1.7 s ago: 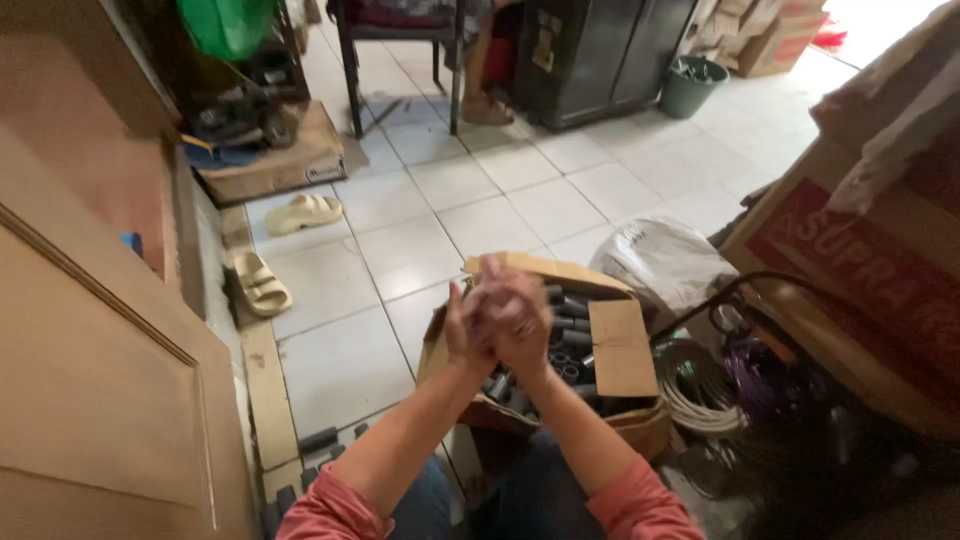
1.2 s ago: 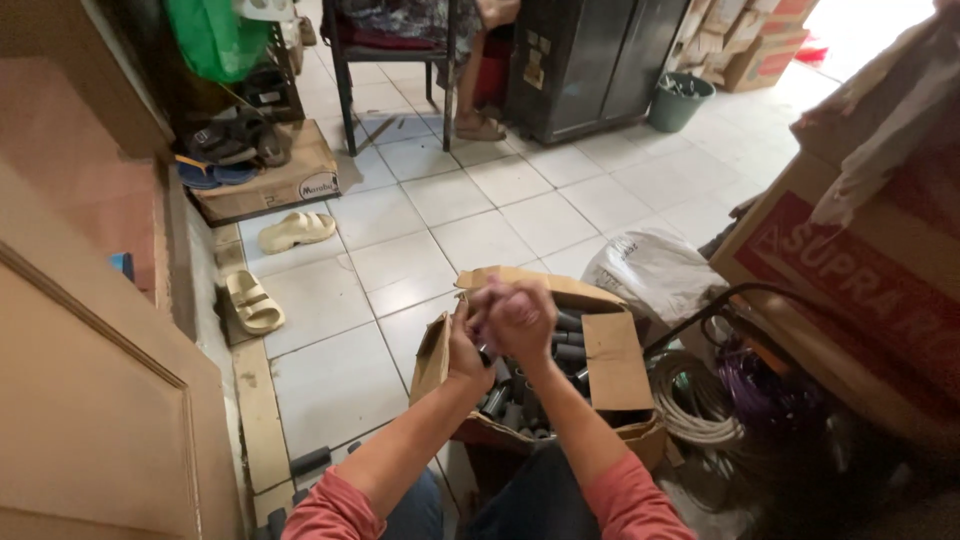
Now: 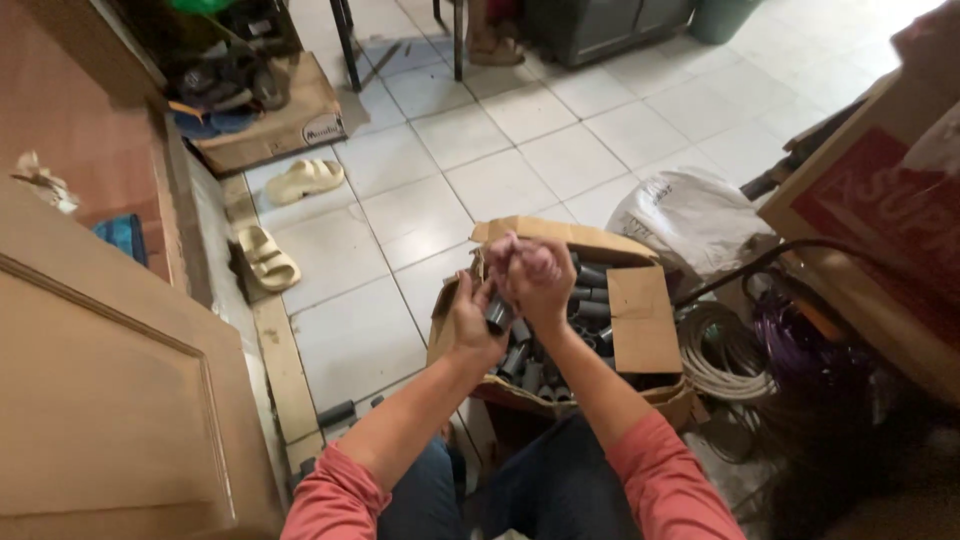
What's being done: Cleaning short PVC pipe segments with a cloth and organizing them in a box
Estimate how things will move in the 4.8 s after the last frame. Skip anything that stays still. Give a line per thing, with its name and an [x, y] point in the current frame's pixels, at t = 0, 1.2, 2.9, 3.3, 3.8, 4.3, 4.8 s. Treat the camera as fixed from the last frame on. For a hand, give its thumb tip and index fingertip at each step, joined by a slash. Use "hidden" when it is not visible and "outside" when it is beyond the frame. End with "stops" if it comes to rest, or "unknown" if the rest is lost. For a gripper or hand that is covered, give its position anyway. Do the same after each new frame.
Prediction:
larger crumpled pink cloth: [522, 266] [491, 301] [500, 306] [502, 298] [523, 280] [498, 304] [511, 277]
left hand: [481, 262]/[510, 277] [475, 267]/[497, 268] [506, 282]/[516, 292] [499, 272]/[505, 287] [505, 271]/[517, 274] [478, 288]/[496, 295] [498, 277]/[505, 285]
right hand: [504, 263]/[513, 252] [473, 316]/[496, 301] [496, 290]/[510, 291] [539, 303]/[549, 288] [511, 281]/[525, 290] stops

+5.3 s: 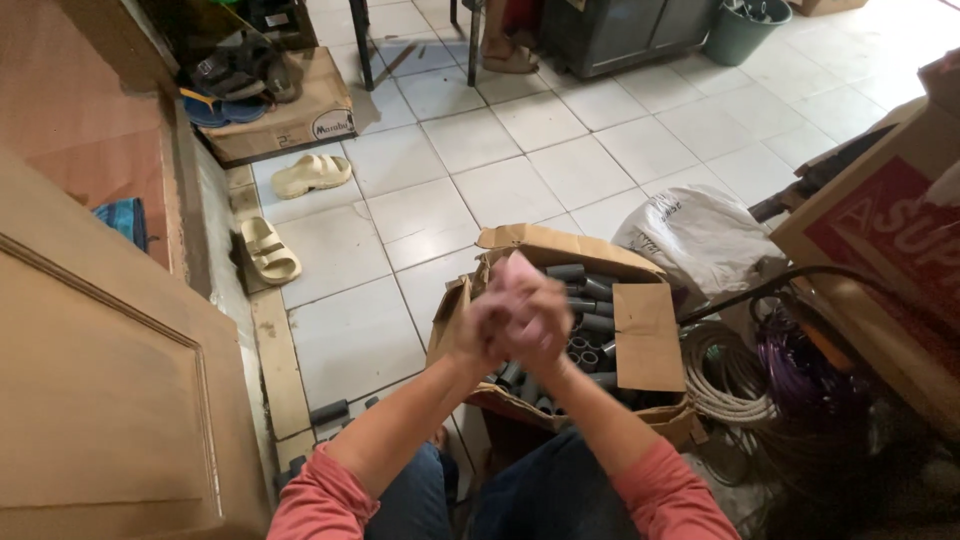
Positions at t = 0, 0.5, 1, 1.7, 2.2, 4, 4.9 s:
larger crumpled pink cloth: [511, 301] [506, 299] [520, 299] [497, 309] [523, 285] [526, 284] [535, 285]
left hand: [496, 275]/[506, 291] [519, 307]/[501, 308] [535, 279]/[524, 306] [492, 280]/[513, 278] [498, 288]/[507, 294] [512, 295]/[523, 286] [492, 287]/[518, 289]
right hand: [508, 302]/[524, 311] [510, 294]/[523, 302] [499, 312]/[532, 294] [482, 311]/[500, 300] [510, 272]/[539, 265] [514, 291]/[533, 280] [529, 280]/[555, 266]

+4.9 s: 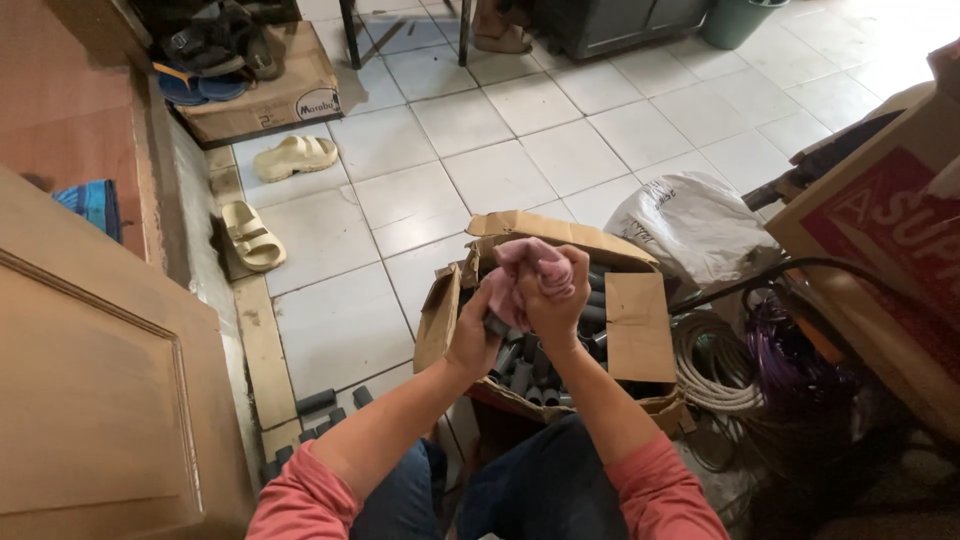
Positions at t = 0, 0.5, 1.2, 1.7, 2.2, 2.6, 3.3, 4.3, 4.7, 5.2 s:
short gray PVC pipe segment: [495, 321] [497, 300] [482, 315] [481, 300] [480, 286] [476, 288] [475, 290] [492, 293] [486, 290] [486, 303]
larger crumpled pink cloth: [530, 274] [574, 272] [503, 290] [475, 307] [602, 253] [597, 252] [674, 268] [621, 279] [617, 291] [617, 291]
small pink cloth: hidden hidden hidden hidden [528, 275] [578, 344] [578, 344] [578, 344] [563, 331] [469, 281]
left hand: [485, 276]/[511, 278] [458, 272]/[502, 268] [450, 270]/[494, 279] [444, 254]/[499, 249] [477, 266]/[479, 260] [472, 264]/[471, 272] [471, 268]/[471, 264] [485, 272]/[493, 271] [481, 269]/[492, 272] [486, 282]/[500, 282]
right hand: [523, 268]/[550, 255] [600, 241]/[582, 255] [511, 298]/[503, 284] [468, 313]/[489, 280] [599, 249]/[607, 265] [588, 251]/[600, 254] [652, 277]/[693, 276] [621, 300]/[637, 278] [575, 351]/[578, 337] [495, 306]/[482, 288]

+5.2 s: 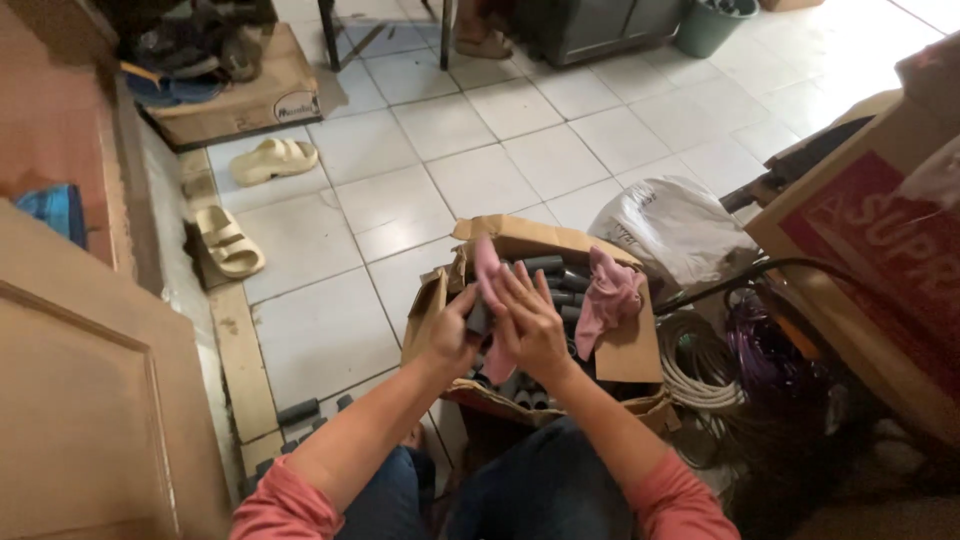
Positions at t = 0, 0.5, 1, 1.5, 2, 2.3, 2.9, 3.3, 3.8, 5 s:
short gray PVC pipe segment: [478, 314] [487, 312] [487, 306] [496, 300] [480, 333] [488, 319] [484, 321] [472, 323] [483, 319] [482, 326]
small pink cloth: [494, 305] [513, 297] [528, 329] [475, 334] [472, 304] [477, 318] [482, 323] [480, 347] [496, 330] [530, 301]
right hand: [489, 317]/[476, 299] [507, 316]/[497, 302] [512, 314]/[500, 313] [496, 332]/[485, 332] [502, 326]/[492, 320] [498, 326]/[483, 327] [500, 327]/[488, 329] [497, 326]/[483, 324] [504, 321]/[493, 320] [508, 317]/[496, 316]

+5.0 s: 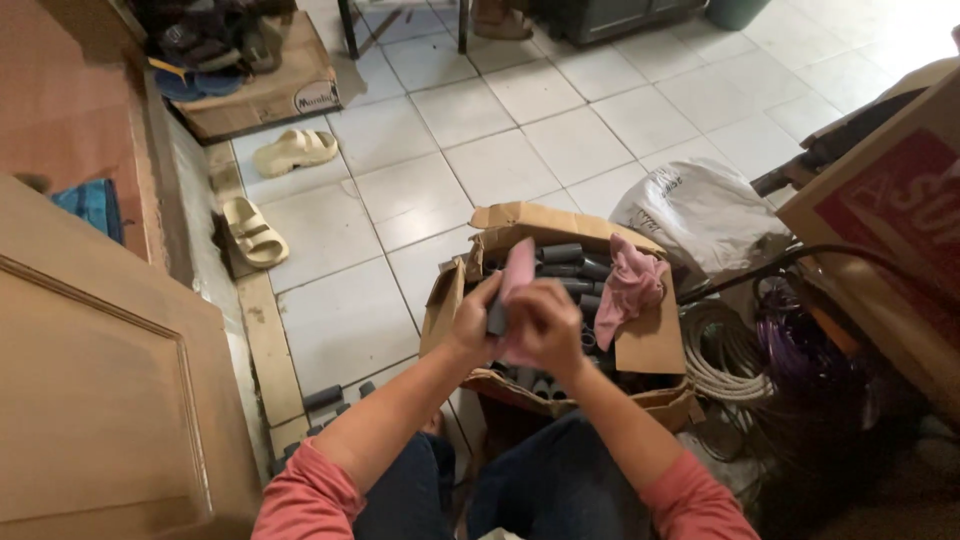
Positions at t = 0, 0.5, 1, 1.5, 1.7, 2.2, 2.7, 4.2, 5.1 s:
small pink cloth: [518, 295] [518, 312] [502, 319] [528, 305] [508, 324] [520, 305] [513, 307] [512, 312] [520, 329]
left hand: [503, 272]/[517, 268] [496, 275]/[514, 282] [494, 271]/[513, 280] [498, 276]/[519, 280] [492, 269]/[514, 279] [503, 272]/[522, 277] [491, 264]/[512, 277] [496, 268]/[521, 280] [494, 284]/[510, 296]
right hand: [521, 303]/[509, 302] [518, 306]/[507, 308] [508, 320]/[494, 323] [527, 296]/[520, 296] [511, 315]/[501, 319] [519, 308]/[510, 307] [515, 300]/[504, 304] [515, 311]/[505, 311] [521, 301]/[519, 300]

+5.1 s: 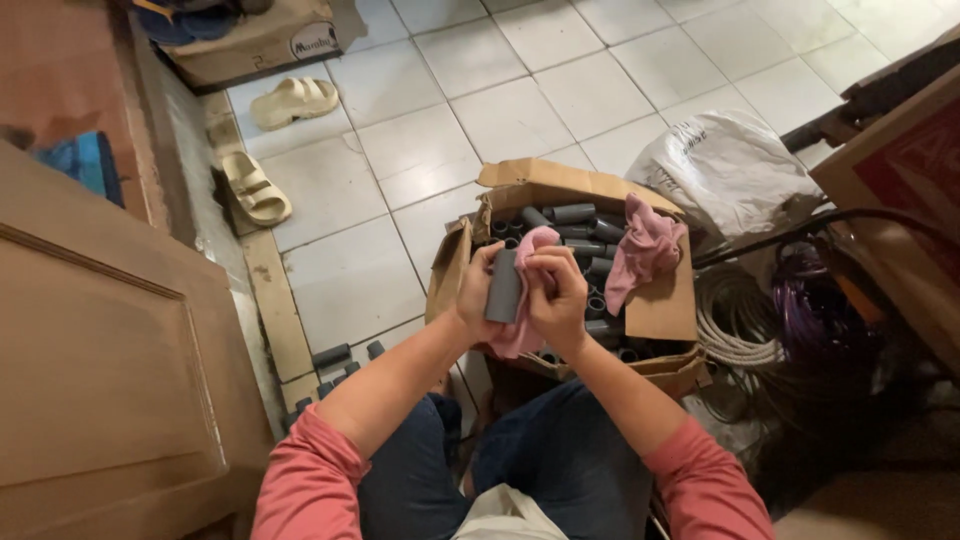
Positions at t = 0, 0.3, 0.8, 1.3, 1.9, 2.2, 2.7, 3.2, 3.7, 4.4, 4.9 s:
short gray PVC pipe segment: [502, 287] [505, 285] [497, 266] [508, 279] [504, 258] [506, 261] [516, 269] [508, 258] [518, 275] [514, 268] [505, 258]
small pink cloth: [526, 295] [524, 323] [510, 305] [527, 307] [506, 317] [512, 319] [531, 296] [520, 307] [536, 297] [530, 304] [518, 317]
left hand: [500, 247]/[517, 259] [497, 230]/[521, 227] [491, 211]/[536, 235] [502, 236]/[526, 255] [494, 232]/[517, 220] [505, 231]/[529, 219] [513, 229]/[529, 217] [497, 225]/[519, 211] [510, 224]/[530, 236] [507, 223]/[523, 238] [500, 218]/[532, 218]
right hand: [529, 265]/[526, 265] [524, 270]/[529, 252] [507, 279]/[503, 273] [523, 260]/[522, 253] [507, 281]/[501, 273] [514, 283]/[509, 279] [538, 256]/[532, 252] [517, 270]/[508, 268] [539, 258]/[530, 255] [531, 259]/[529, 255] [522, 275]/[515, 275]

